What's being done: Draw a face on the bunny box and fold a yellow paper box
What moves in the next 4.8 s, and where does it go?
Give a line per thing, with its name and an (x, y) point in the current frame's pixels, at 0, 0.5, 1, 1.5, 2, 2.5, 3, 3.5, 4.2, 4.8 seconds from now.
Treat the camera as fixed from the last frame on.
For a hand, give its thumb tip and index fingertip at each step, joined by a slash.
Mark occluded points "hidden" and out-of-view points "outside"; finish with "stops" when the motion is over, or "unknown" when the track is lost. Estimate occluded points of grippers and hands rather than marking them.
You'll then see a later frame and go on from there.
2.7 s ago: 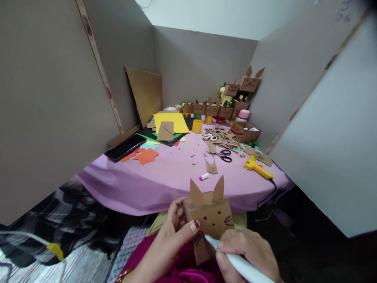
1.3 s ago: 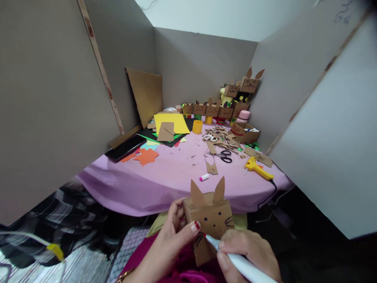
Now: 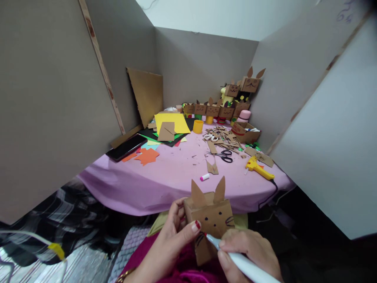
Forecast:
cardboard bunny box: (211, 229) (211, 229) (211, 227) (210, 227) (211, 228) (210, 228) (210, 228) (207, 228) (202, 238) (202, 237)
white marker with pink tip: (242, 263) (242, 263) (241, 263) (239, 262) (240, 262) (241, 262) (241, 262) (263, 259) (254, 265) (254, 264)
left hand: (198, 219)/(194, 200) (198, 219)/(193, 200) (194, 215)/(195, 202) (196, 218)/(193, 200) (196, 219)/(193, 199) (196, 218)/(193, 200) (196, 219)/(193, 199) (191, 213)/(190, 199) (188, 218)/(188, 200) (187, 217)/(187, 199)
right hand: (225, 249)/(224, 256) (224, 248)/(223, 255) (223, 250)/(223, 256) (220, 246)/(220, 254) (220, 246)/(221, 253) (221, 245)/(222, 253) (223, 245)/(223, 253) (243, 245)/(243, 249) (237, 250)/(235, 255) (237, 251)/(236, 256)

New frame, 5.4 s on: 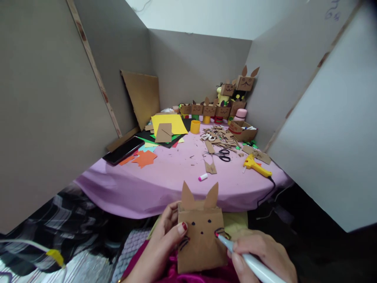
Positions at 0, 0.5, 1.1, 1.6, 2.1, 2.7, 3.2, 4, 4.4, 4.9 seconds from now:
cardboard bunny box: (201, 238) (205, 235) (205, 235) (205, 235) (198, 230) (200, 236) stops
white marker with pink tip: (250, 261) (228, 267) (229, 267) (232, 268) (248, 264) stops
left hand: (185, 219)/(187, 202) (191, 224)/(186, 204) (192, 225)/(186, 204) (190, 222)/(186, 203) (182, 210)/(186, 200) (184, 213)/(188, 201) stops
right hand: (235, 249)/(232, 256) (215, 257)/(213, 264) (216, 255)/(214, 265) (221, 254)/(218, 267) (235, 249)/(234, 259) (233, 251)/(229, 257) stops

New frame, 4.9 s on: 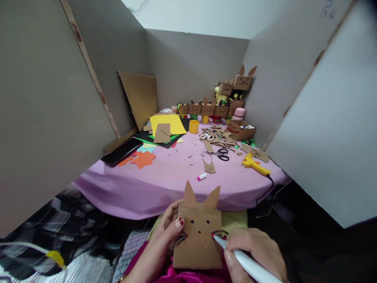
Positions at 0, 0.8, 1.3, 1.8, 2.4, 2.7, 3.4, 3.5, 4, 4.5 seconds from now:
cardboard bunny box: (199, 236) (199, 236) (199, 236) (199, 236) (204, 235) (205, 236) (205, 236) (205, 236) (204, 236) (196, 225)
white marker with pink tip: (247, 263) (247, 262) (247, 262) (250, 262) (229, 266) (228, 266) (228, 266) (228, 266) (228, 268) (254, 253)
left hand: (183, 214)/(186, 199) (183, 215)/(185, 197) (183, 215)/(186, 200) (183, 214)/(186, 198) (188, 217)/(188, 201) (190, 219)/(189, 202) (190, 221)/(188, 203) (189, 221)/(189, 203) (189, 221)/(189, 202) (180, 210)/(183, 194)
right hand: (231, 249)/(229, 257) (231, 249)/(228, 256) (231, 248)/(229, 256) (233, 249)/(231, 256) (213, 253)/(213, 262) (212, 251)/(212, 263) (213, 251)/(212, 263) (213, 251)/(212, 264) (213, 254)/(212, 266) (234, 239)/(233, 240)

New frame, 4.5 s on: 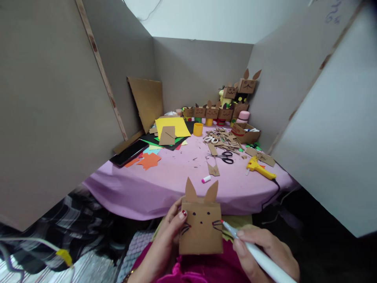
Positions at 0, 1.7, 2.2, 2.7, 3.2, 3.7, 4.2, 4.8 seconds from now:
cardboard bunny box: (201, 226) (189, 161) stops
white marker with pink tip: (259, 255) hidden hidden (280, 243) (282, 242) (265, 235) (247, 228) (228, 214)
white and pink marker cap: (206, 179) (206, 179) (208, 177) (212, 199) (219, 218) (222, 227) (212, 220) (203, 213)
left hand: (186, 211)/(188, 195) (174, 163)/(174, 152) (208, 183)/(209, 175) (214, 199)/(215, 202) (221, 219)/(224, 224) (225, 233)/(230, 239) (225, 241)/(216, 240) (215, 215)/(210, 221)

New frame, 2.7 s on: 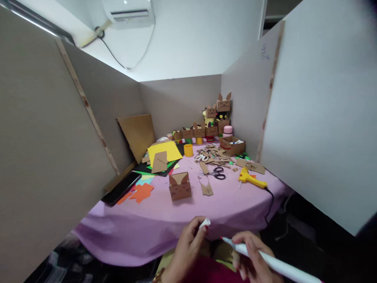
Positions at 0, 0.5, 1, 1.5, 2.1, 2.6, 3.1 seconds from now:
white marker with pink tip: (272, 262) (271, 260) (256, 256) (242, 251) (222, 238) (212, 219) (225, 201)
white and pink marker cap: (205, 224) (211, 245) (214, 256) (206, 249) (198, 243) (191, 219) (194, 202)
left hand: (206, 224)/(210, 227) (213, 247)/(218, 251) (218, 263)/(225, 269) (222, 273)/(215, 274) (208, 243)/(205, 251) (190, 218)/(187, 207) (191, 210)/(192, 206)
right hand: (246, 236)/(233, 244) (237, 239)/(237, 253) (226, 240)/(228, 257) (223, 240)/(211, 249) (238, 222)/(230, 226) (235, 211)/(231, 218) (235, 198)/(232, 201)

